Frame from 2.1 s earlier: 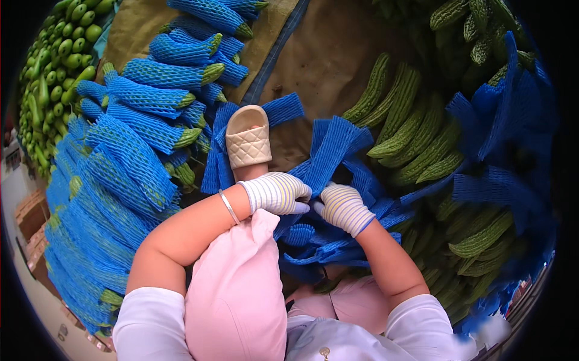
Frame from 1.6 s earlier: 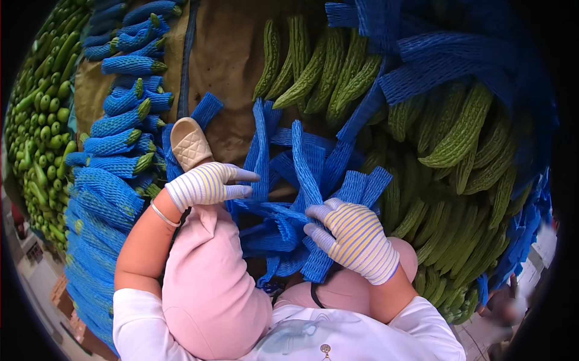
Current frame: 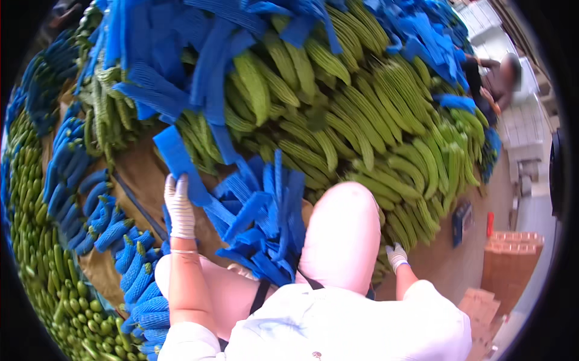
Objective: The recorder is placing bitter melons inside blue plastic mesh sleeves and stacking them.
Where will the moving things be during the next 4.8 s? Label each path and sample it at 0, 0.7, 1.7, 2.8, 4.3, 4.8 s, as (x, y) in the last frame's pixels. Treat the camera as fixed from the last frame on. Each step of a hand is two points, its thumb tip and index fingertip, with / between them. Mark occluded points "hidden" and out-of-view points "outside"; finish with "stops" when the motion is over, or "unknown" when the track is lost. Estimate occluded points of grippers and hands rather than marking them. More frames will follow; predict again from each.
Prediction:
blue mesh sleeve: (181, 164) (196, 177) (294, 213) (285, 241) (306, 199) (291, 219)
small dark stool: (378, 269) (349, 310) hidden hidden hidden hidden
left hand: (183, 176)/(184, 172) (193, 186)/(192, 182) (297, 230)/(294, 214) (299, 243)/(285, 221) (289, 225)/(286, 211) (297, 221)/(295, 204)
right hand: (387, 246)/(394, 244) (368, 299)/(361, 312) (413, 193)/(408, 185) (296, 251)/(272, 209) (302, 238)/(299, 230) (307, 271)/(300, 265)

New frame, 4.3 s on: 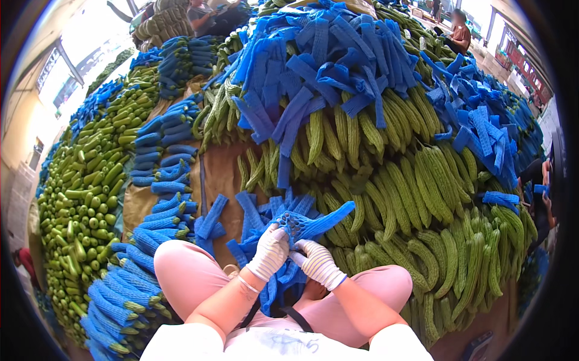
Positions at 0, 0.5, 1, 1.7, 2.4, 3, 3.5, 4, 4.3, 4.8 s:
blue mesh sleeve: (312, 223) (292, 227) (284, 242) (285, 257) (278, 265) (293, 272) (284, 268) (286, 261) (318, 238) (296, 237)
green bitter melon: hidden (401, 189) (401, 189) (401, 189) (405, 183) (359, 194) (319, 222) (296, 237) (311, 234) (265, 238)
left hand: (289, 230)/(293, 220) (299, 239)/(304, 225) (308, 234)/(313, 219) (309, 239)/(316, 232) (302, 247)/(304, 231) (328, 271)/(320, 236) (318, 249)/(314, 229) (298, 248)/(298, 235) (296, 256)/(300, 240) (278, 247)/(281, 241)
right hand: (294, 253)/(296, 248) (275, 265)/(275, 260) (267, 284)/(269, 280) (406, 213)/(419, 199) (402, 213)/(417, 201) (374, 208)/(367, 208) (326, 229)/(322, 225) (316, 223)/(316, 225) (350, 211)/(350, 213) (297, 245)/(301, 227)

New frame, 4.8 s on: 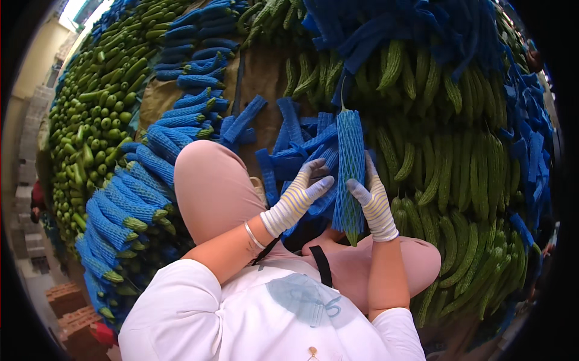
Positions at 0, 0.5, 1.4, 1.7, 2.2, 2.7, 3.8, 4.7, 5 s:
blue mesh sleeve: (350, 170) (200, 104) hidden hidden hidden hidden hidden hidden hidden
green bitter melon: (350, 174) (203, 105) hidden hidden hidden hidden hidden hidden hidden
blue mesh sleeve: hidden hidden (327, 210) (321, 200) (341, 183) (344, 173) (346, 155) (310, 165) (306, 176)
left hand: (328, 177)/(331, 169) (195, 96)/(205, 98) (280, 84)/(290, 71) (321, 161)/(324, 140) (343, 157)/(348, 150) (337, 140)/(340, 143) (340, 162)/(346, 156) (356, 168)/(357, 139) (348, 181)/(351, 141)
right hand: (352, 181)/(356, 159) (361, 168)/(360, 152) (329, 194)/(334, 187) (320, 166)/(329, 154) (357, 156)/(349, 148) (358, 158)/(354, 151) (325, 174)/(323, 169) (396, 190)/(407, 182) (394, 198)/(405, 185)

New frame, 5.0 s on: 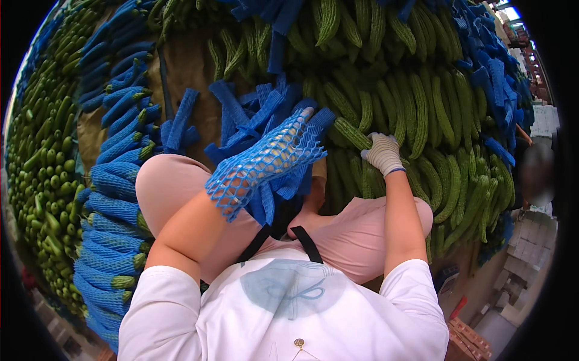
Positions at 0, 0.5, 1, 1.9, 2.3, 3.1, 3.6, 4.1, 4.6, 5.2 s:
blue mesh sleeve: (267, 162) (271, 170) (267, 160) (297, 127) (154, 94) hidden hidden hidden hidden hidden
green bitter melon: (364, 142) (338, 132) (284, 144) (292, 130) (154, 99) hidden hidden hidden hidden hidden
blue mesh sleeve: hidden hidden hidden hidden hidden (267, 138) (280, 123) (308, 104) (307, 124) (278, 132)
left hand: (314, 154)/(305, 109) (326, 161)/(323, 124) (306, 159)/(311, 127) (289, 120)/(286, 107) (150, 83)/(161, 85) (132, 77)/(139, 70) (257, 121)/(256, 108) (287, 130)/(289, 107) (309, 137)/(313, 134) (329, 190)/(342, 180)
right hand: (364, 152)/(372, 135) (351, 129)/(333, 122) (320, 121)/(318, 118) (297, 153)/(307, 113) (308, 137)/(307, 123) (275, 168)/(279, 144) (263, 144)/(278, 136) (305, 124)/(298, 118) (322, 145)/(311, 128) (302, 143)/(298, 139)

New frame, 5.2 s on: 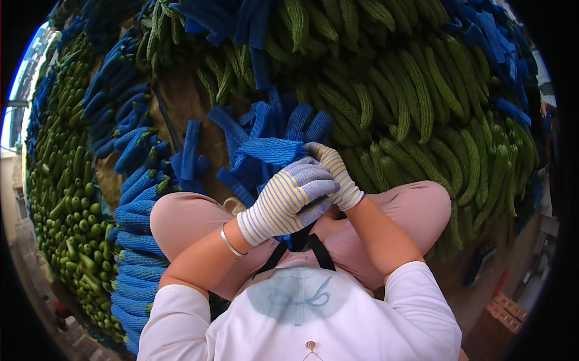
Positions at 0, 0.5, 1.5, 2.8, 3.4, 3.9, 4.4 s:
blue mesh sleeve: (274, 150) (306, 139) (283, 135) (248, 160) (255, 168) (258, 184) (287, 149)
curved green bitter melon: (365, 106) (365, 106) (365, 106) (364, 99) (351, 94) (294, 125) (288, 149)
left hand: (326, 202)/(337, 190) (272, 139)/(281, 129) (292, 154)/(306, 135) (287, 126)/(273, 94) (304, 159)/(290, 114) (299, 158)/(289, 125) (276, 178)/(286, 151)
right hand: (301, 156)/(297, 152) (286, 179)/(284, 170) (275, 194)/(271, 191) (362, 103)/(370, 101) (354, 105)/(353, 107) (297, 166)/(289, 162) (325, 105)/(322, 109)

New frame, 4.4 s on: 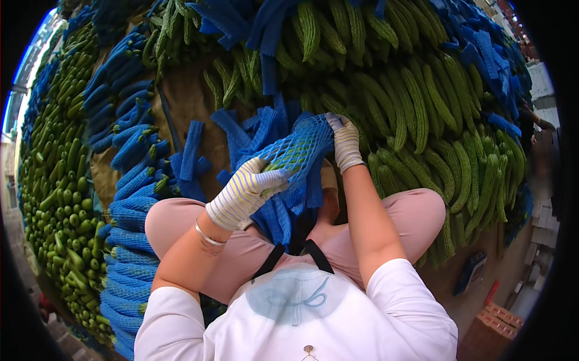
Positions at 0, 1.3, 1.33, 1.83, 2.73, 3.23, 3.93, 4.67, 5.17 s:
blue mesh sleeve: (294, 152) (281, 160) (278, 160) (139, 161) hidden hidden hidden hidden hidden
curved green bitter melon: (294, 152) (284, 159) (282, 159) (141, 161) hidden hidden hidden hidden hidden
small green bitter melon: hidden hidden hidden hidden (359, 113) (470, 251) hidden hidden hidden
blue mesh sleeve: hidden hidden hidden hidden (317, 154) (317, 154) (318, 159) (308, 166) (287, 163)
left hand: (288, 175)/(296, 152) (277, 143)/(272, 133) (273, 140)/(270, 131) (116, 153)/(126, 153) (247, 145)/(253, 126) (277, 116)/(283, 100) (275, 129)/(276, 113) (301, 167)/(302, 158) (315, 183)/(327, 171)
right hand: (328, 113)/(326, 117) (297, 161)/(294, 141) (298, 159)/(295, 139) (302, 153)/(301, 142) (349, 117)/(358, 113) (478, 259)/(474, 260) (308, 173)/(307, 161) (298, 168)/(294, 158) (309, 158)/(306, 154)

